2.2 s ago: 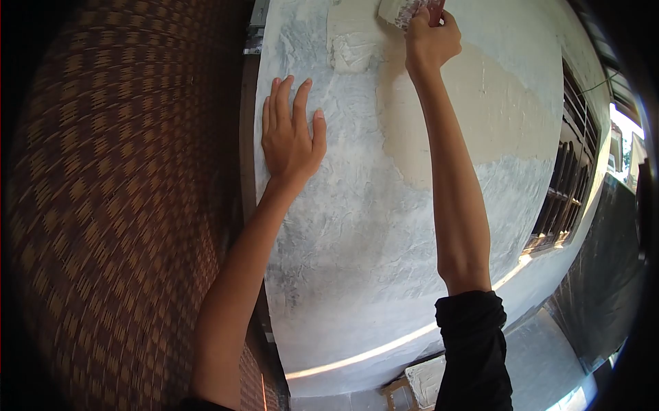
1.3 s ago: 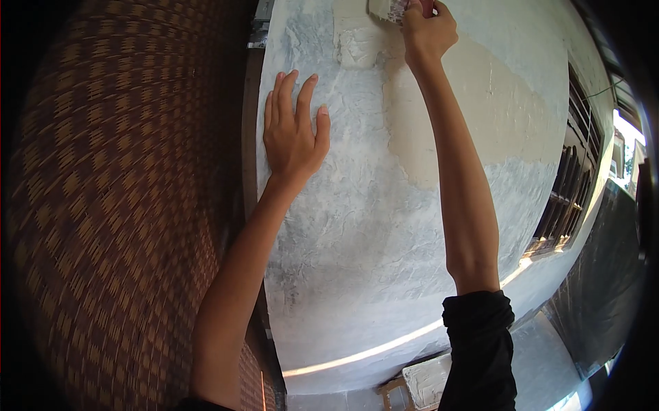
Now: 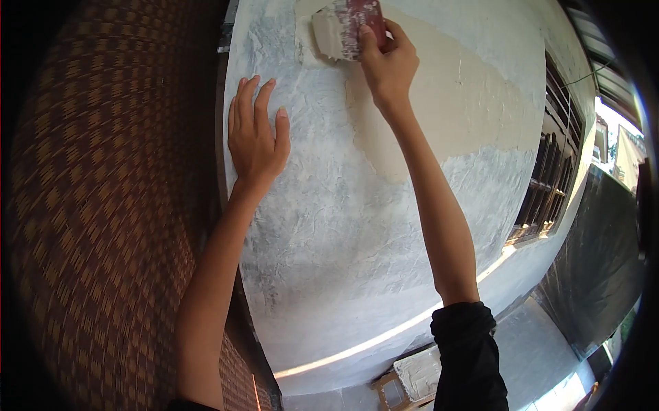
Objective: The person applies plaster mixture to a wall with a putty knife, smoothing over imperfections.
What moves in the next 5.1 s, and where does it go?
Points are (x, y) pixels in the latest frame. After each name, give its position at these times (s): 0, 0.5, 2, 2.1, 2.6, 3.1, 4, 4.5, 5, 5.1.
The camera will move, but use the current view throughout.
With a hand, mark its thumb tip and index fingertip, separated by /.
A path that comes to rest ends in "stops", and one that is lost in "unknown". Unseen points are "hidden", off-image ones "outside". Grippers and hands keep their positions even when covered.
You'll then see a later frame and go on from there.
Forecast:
red putty knife: (348, 29) (328, 47) (443, 52) (428, 37) (341, 24) (347, 5) (427, 38) (436, 47) (444, 43) (376, 24)
right hand: (375, 30)/(384, 28) (359, 47)/(368, 43) (441, 52)/(446, 52) (431, 43)/(434, 45) (372, 22)/(375, 18) outside (426, 39)/(430, 40) (429, 46)/(435, 48) (444, 46)/(449, 47) (394, 16)/(399, 16)

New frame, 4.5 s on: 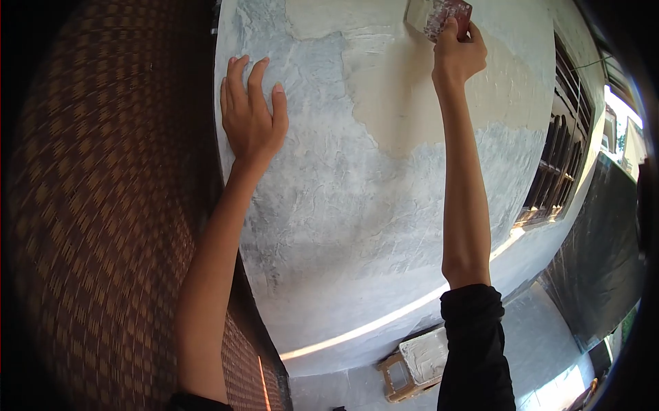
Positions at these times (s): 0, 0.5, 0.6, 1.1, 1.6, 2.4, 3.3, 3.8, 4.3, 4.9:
red putty knife: (439, 16) (447, 12) outside outside outside (333, 3) (408, 16) (357, 18) (330, 21) (367, 21)
right hand: (431, 15)/(437, 18) (447, 15)/(452, 17) outside outside outside outside (421, 4)/(427, 4) outside (369, 2)/outside (393, 11)/(395, 8)

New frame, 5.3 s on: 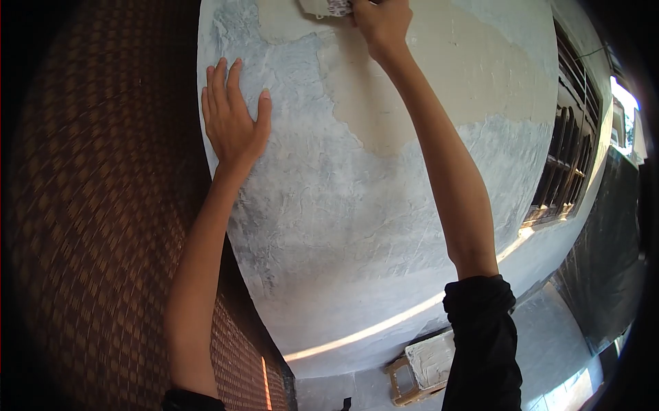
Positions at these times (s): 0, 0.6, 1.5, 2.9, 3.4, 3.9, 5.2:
red putty knife: (329, 7) (332, 18) (338, 13) (492, 322) (491, 345) (460, 361) (454, 366)
right hand: outside (358, 6)/outside (360, 6)/(366, 3) (501, 323)/(499, 319) (495, 345)/(495, 343) (465, 357)/(464, 353) (455, 363)/(451, 361)

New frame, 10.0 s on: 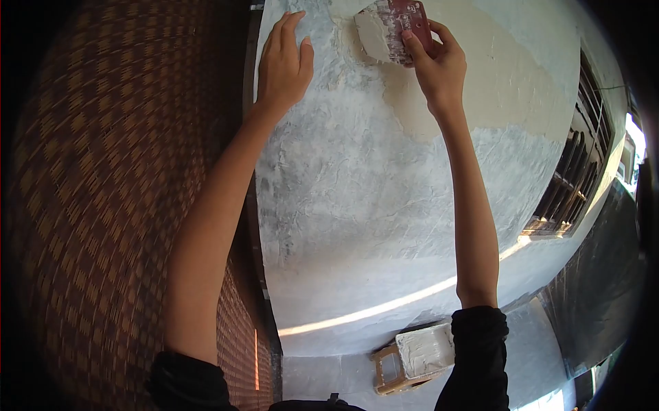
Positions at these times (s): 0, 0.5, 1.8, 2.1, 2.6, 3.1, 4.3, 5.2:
red putty knife: (392, 32) (420, 35) (410, 34) (396, 43) (416, 47) (365, 33) (415, 53) (400, 14)
left hand: (307, 41)/(303, 16) (299, 42)/(292, 17) (295, 44)/(288, 20) stops
right hand: (405, 31)/(415, 25) (416, 34)/(432, 31) (412, 35)/(428, 31) (408, 46)/(420, 40) (419, 53)/(430, 47) (386, 36)/(400, 30) (413, 56)/(427, 51) (417, 20)/(433, 17)

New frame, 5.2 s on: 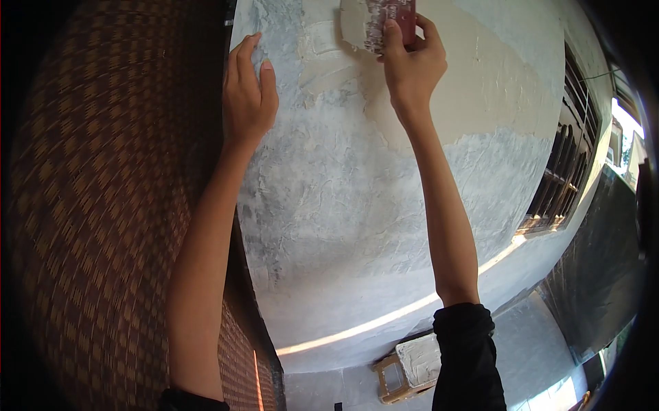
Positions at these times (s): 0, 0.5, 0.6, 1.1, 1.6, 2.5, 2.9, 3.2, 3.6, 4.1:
red putty knife: (377, 21) (340, 57) (389, 62) (408, 46) (378, 52) (357, 45) (398, 48) (383, 38) (383, 30) (419, 52)
right hand: (396, 25)/(412, 21) (366, 60)/(381, 51) (396, 65)/(409, 59) (408, 51)/(420, 48) (410, 59)/(418, 54) (377, 48)/(389, 42) (413, 54)/(425, 51) (410, 46)/(419, 42) (410, 38)/(417, 35) (432, 58)/(438, 56)

